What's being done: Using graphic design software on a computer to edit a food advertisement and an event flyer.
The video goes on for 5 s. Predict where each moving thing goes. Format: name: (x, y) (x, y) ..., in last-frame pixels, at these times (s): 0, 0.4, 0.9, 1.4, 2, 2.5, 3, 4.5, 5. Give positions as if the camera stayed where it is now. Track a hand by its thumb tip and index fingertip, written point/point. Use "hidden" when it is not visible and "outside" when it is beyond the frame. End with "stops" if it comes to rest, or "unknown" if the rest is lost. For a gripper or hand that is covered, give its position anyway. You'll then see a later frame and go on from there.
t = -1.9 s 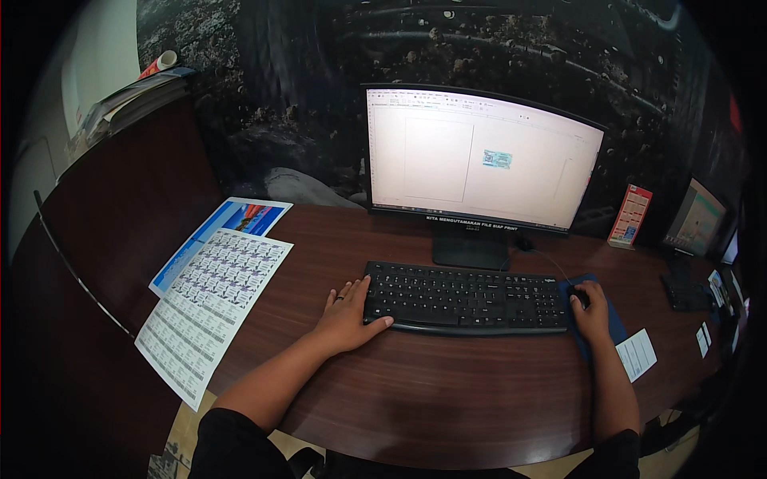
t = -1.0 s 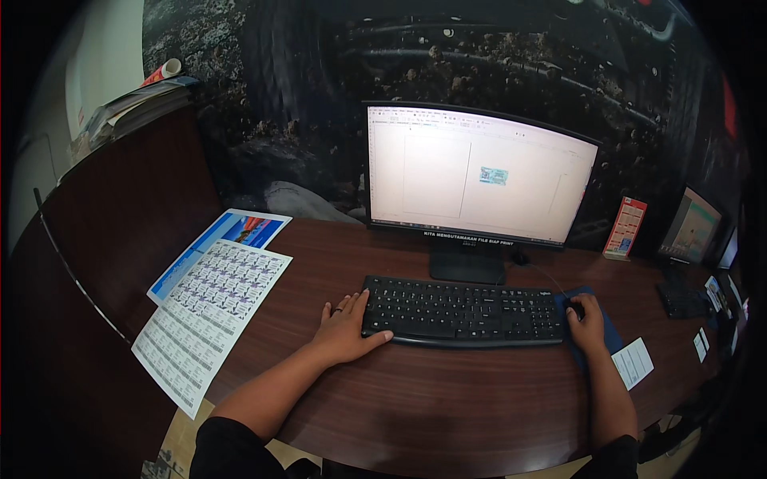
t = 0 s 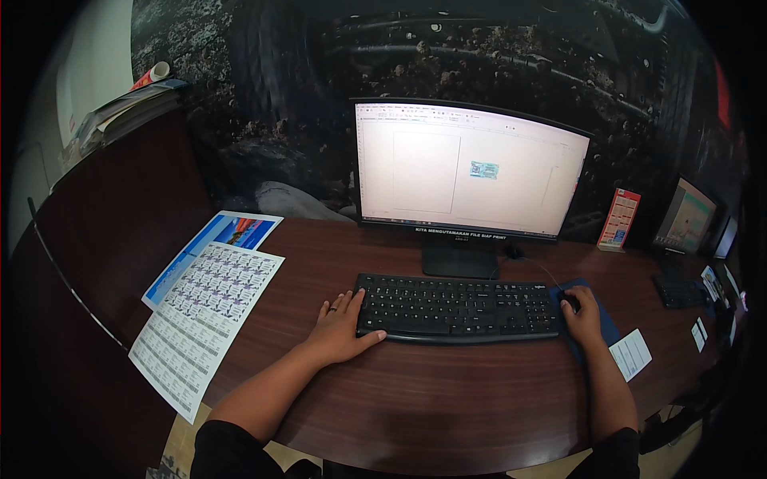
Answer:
right hand: (565, 305)/(569, 294) (566, 310)/(570, 297) (542, 323)/(535, 321) (552, 316)/(547, 306) (568, 300)/(575, 287) (567, 305)/(569, 293) stops

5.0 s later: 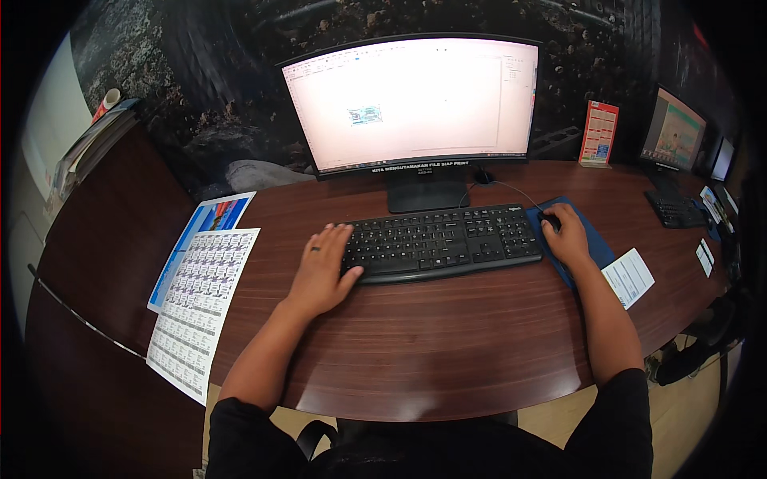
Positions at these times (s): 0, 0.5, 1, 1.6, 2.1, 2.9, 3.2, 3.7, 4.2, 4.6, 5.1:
left hand: (360, 271)/(351, 229) (342, 272)/(307, 234) (346, 281)/(315, 235) (348, 279)/(318, 234) stops
right hand: (546, 224)/(549, 212) (548, 229)/(552, 213) (548, 226)/(552, 211) (548, 224)/(554, 209) (544, 225)/(549, 208) (468, 255)/(434, 236) (511, 229)/(502, 201) (545, 225)/(547, 211) stops

